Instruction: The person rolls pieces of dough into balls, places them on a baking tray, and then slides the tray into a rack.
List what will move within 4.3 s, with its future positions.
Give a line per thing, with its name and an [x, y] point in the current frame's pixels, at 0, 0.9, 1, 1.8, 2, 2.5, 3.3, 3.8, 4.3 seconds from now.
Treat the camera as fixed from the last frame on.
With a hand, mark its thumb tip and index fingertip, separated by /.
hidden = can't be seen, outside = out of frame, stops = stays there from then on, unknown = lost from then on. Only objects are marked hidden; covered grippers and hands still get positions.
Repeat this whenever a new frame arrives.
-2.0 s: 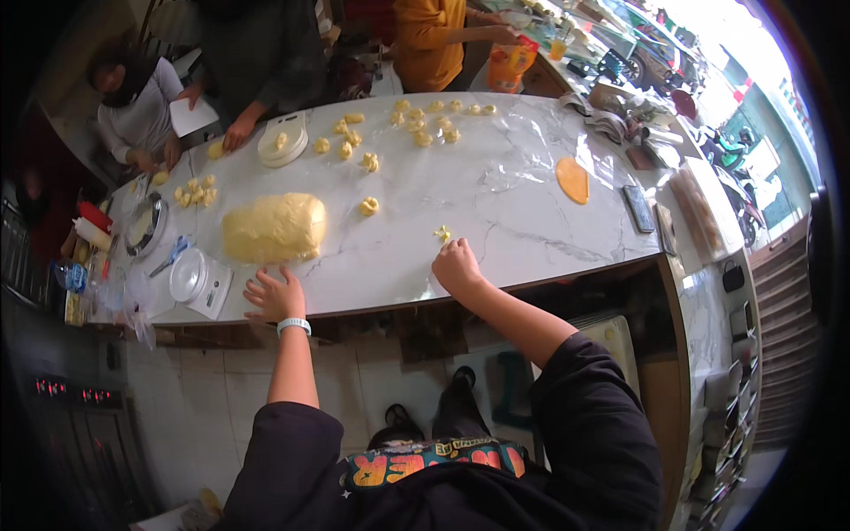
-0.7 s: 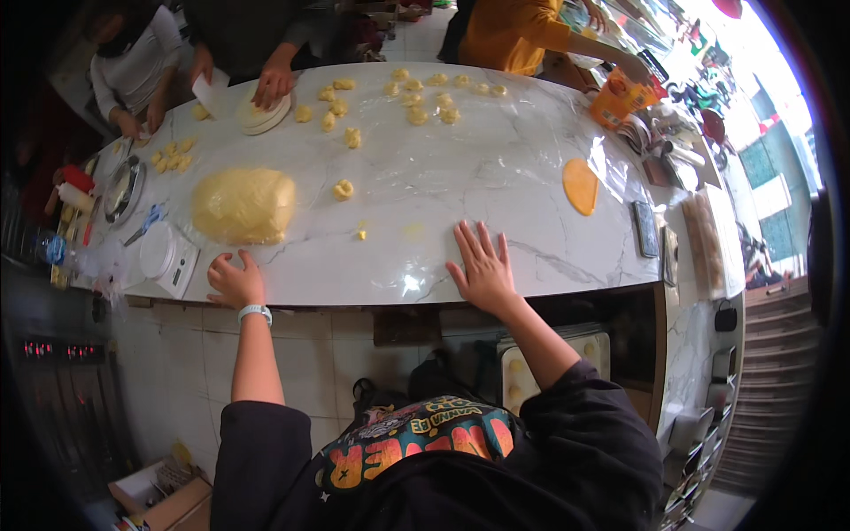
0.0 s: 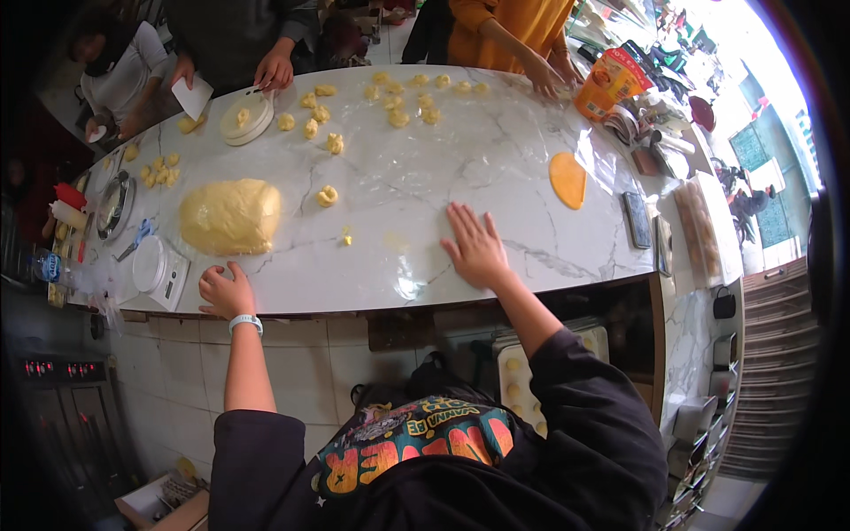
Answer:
clear plastic sheet: [458, 139] [458, 139] [458, 139] [432, 143] [424, 92] [370, 127] [374, 112] stops
left hand: [229, 264]/[220, 272] [221, 272]/[215, 278] [216, 276]/[210, 279] [362, 87]/[357, 91] [329, 29]/[324, 39] [280, 94]/[274, 95] [469, 102]/[469, 97] [429, 94]/[431, 76] [423, 72]/[426, 64]
right hand: [436, 245]/[445, 210] [421, 251]/[426, 252] [427, 256]/[436, 260] [526, 139]/[531, 142] [545, 104]/[540, 107] [471, 107]/[485, 96] [500, 211]/[504, 210] [495, 214]/[496, 214] [493, 206]/[494, 207]

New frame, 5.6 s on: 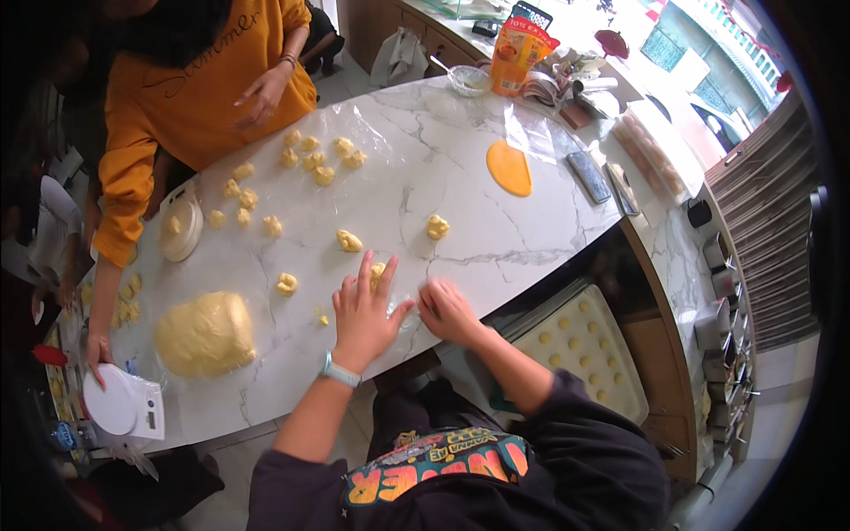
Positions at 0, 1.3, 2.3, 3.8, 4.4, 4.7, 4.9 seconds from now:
yellow dough ball: hidden hidden hidden [452, 294] [559, 390] [586, 415] [590, 416]
left hand: [406, 307]/[391, 267] [323, 396]/[296, 354] [319, 398]/[292, 356] [313, 395]/[288, 356] [285, 369]/[266, 325] [275, 350]/[261, 305] [277, 344]/[265, 300]
right hand: [433, 298]/[440, 292] [467, 241]/[474, 236] [436, 264]/[437, 255] [439, 305]/[448, 277] [530, 373]/[524, 365] [584, 412]/[591, 414] [586, 412]/[597, 414]

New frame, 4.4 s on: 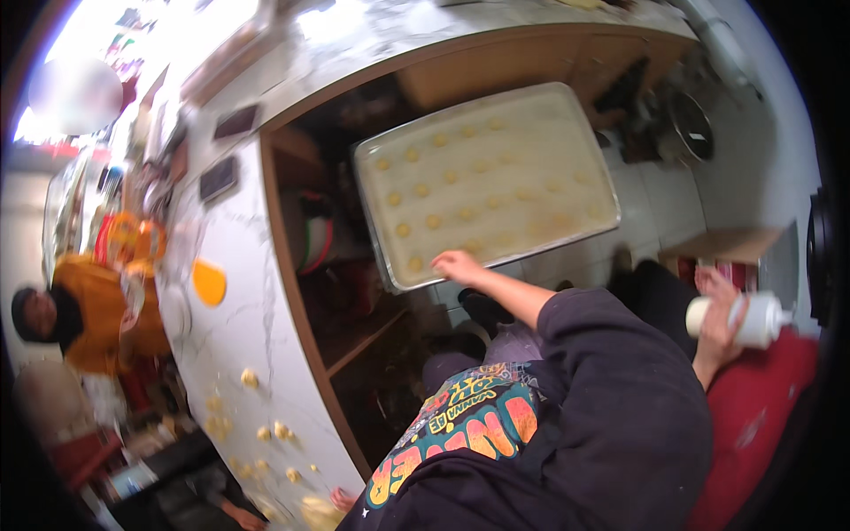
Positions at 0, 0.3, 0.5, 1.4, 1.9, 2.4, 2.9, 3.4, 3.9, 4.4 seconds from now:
yellow dough ball: [467, 239] [529, 179] [537, 168] hidden hidden hidden hidden hidden hidden hidden
yellow dough ball: [250, 378] [250, 378] [250, 378] [246, 374] [309, 397] hidden hidden hidden [288, 363] [300, 377]
left hand: [371, 472]/[332, 477] [359, 470]/[320, 472] [354, 468]/[316, 470] [382, 467]/[343, 477] [385, 467]/[346, 476] unknown
right hand: [432, 265]/[424, 265] [522, 183]/[531, 171] [529, 172]/[539, 157] [258, 375]/[255, 370] [311, 393]/[304, 388] [280, 353]/[274, 349] [259, 347]/[256, 343] [284, 369]/[278, 367] [298, 364]/[274, 362] [297, 376]/[284, 373]

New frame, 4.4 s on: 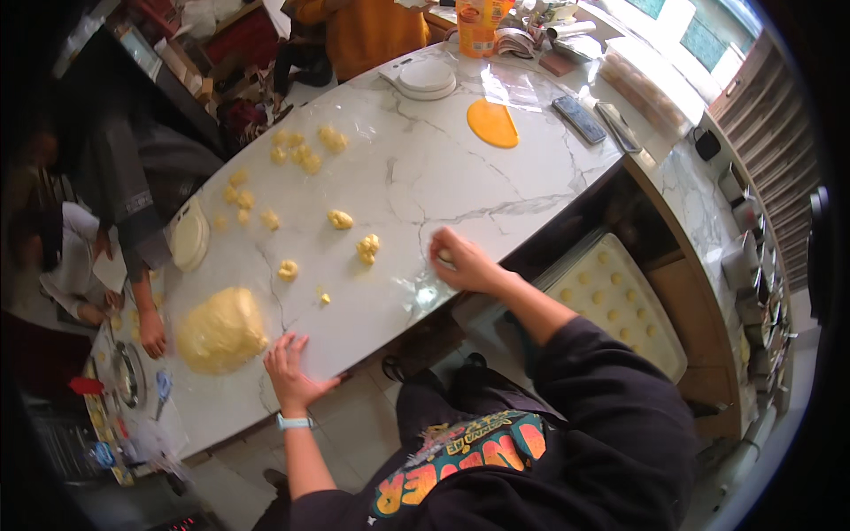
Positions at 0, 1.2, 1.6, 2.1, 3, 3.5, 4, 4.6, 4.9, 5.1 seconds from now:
yellow dough ball: [442, 254] [569, 256] [671, 384] [683, 357] stops
yellow dough ball: [368, 248] [368, 248] [368, 248] [368, 248] [461, 245] hidden hidden hidden hidden [464, 239]
left hand: [337, 376]/[306, 341] [320, 361]/[292, 326] [299, 332]/[267, 301] [298, 346]/[262, 308] [363, 372]/[313, 325] stops
right hand: [443, 250]/[443, 234] [539, 266]/[551, 241] [627, 388]/[631, 389] [633, 383]/[643, 378] [454, 234]/[452, 227] [459, 215]/[462, 208] [447, 212]/[454, 206] [453, 248]/[463, 243] [448, 225]/[450, 217] [467, 249]/[465, 229]

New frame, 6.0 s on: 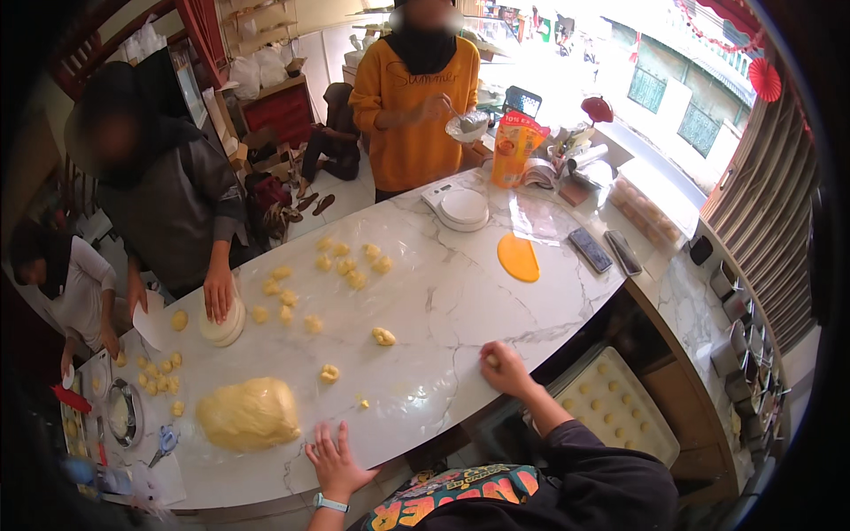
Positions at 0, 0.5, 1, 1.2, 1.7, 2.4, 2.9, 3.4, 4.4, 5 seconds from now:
yellow dough ball: [491, 360] [492, 355] [485, 365] [489, 360] [500, 347] [650, 438] [649, 435] [634, 428] [584, 403] hidden
left hand: [380, 468]/[340, 425] [378, 466]/[338, 425] [377, 468]/[337, 425] [380, 467]/[340, 425] [366, 459]/[331, 418] [301, 419]/[287, 379] [313, 443]/[291, 405] [339, 456]/[312, 416] [334, 454]/[306, 412] [370, 461]/[339, 421]
right hand: [487, 356]/[486, 345] [489, 364]/[489, 338] [480, 363]/[483, 347] [490, 328]/[491, 315] [490, 355]/[495, 334] [636, 440]/[646, 438] [602, 441]/[607, 440] [580, 400]/[576, 405] [574, 409]/[578, 396] [473, 369]/[470, 360]

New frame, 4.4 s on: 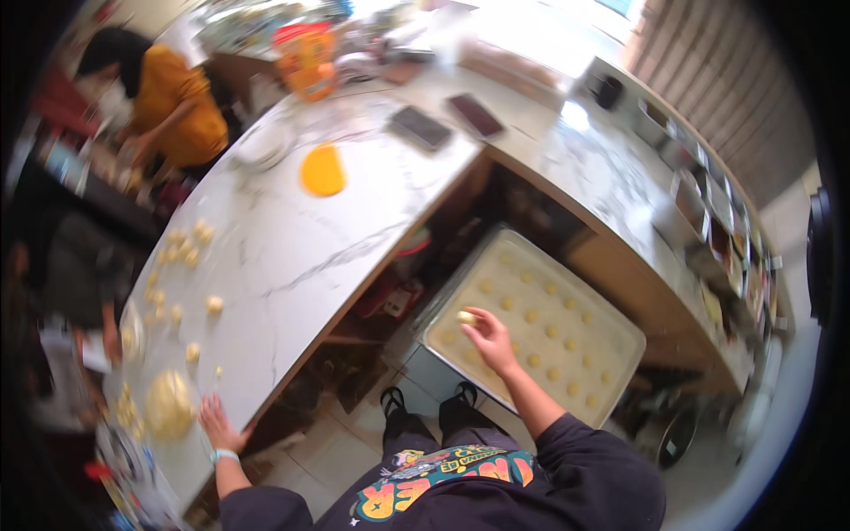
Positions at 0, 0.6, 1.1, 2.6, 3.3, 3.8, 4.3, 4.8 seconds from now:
yellow dough ball: [466, 317] hidden hidden [599, 335] hidden hidden hidden hidden
yellow dough ball: [214, 304] [214, 304] [214, 304] [214, 304] [214, 304] [280, 256] hidden hidden
left hand: [253, 423]/[211, 394] [271, 424]/[225, 395] [272, 423]/[227, 393] [230, 400]/[200, 375] [275, 423]/[222, 397] [281, 433]/[235, 400] [279, 432]/[232, 399] [276, 435]/[229, 402]
right hand: [464, 324]/[468, 305] [309, 309]/[302, 300] [317, 269]/[314, 261] [593, 345]/[600, 337] [235, 304]/[228, 296] [284, 269]/[286, 259] [287, 286]/[288, 279] [321, 269]/[322, 265]

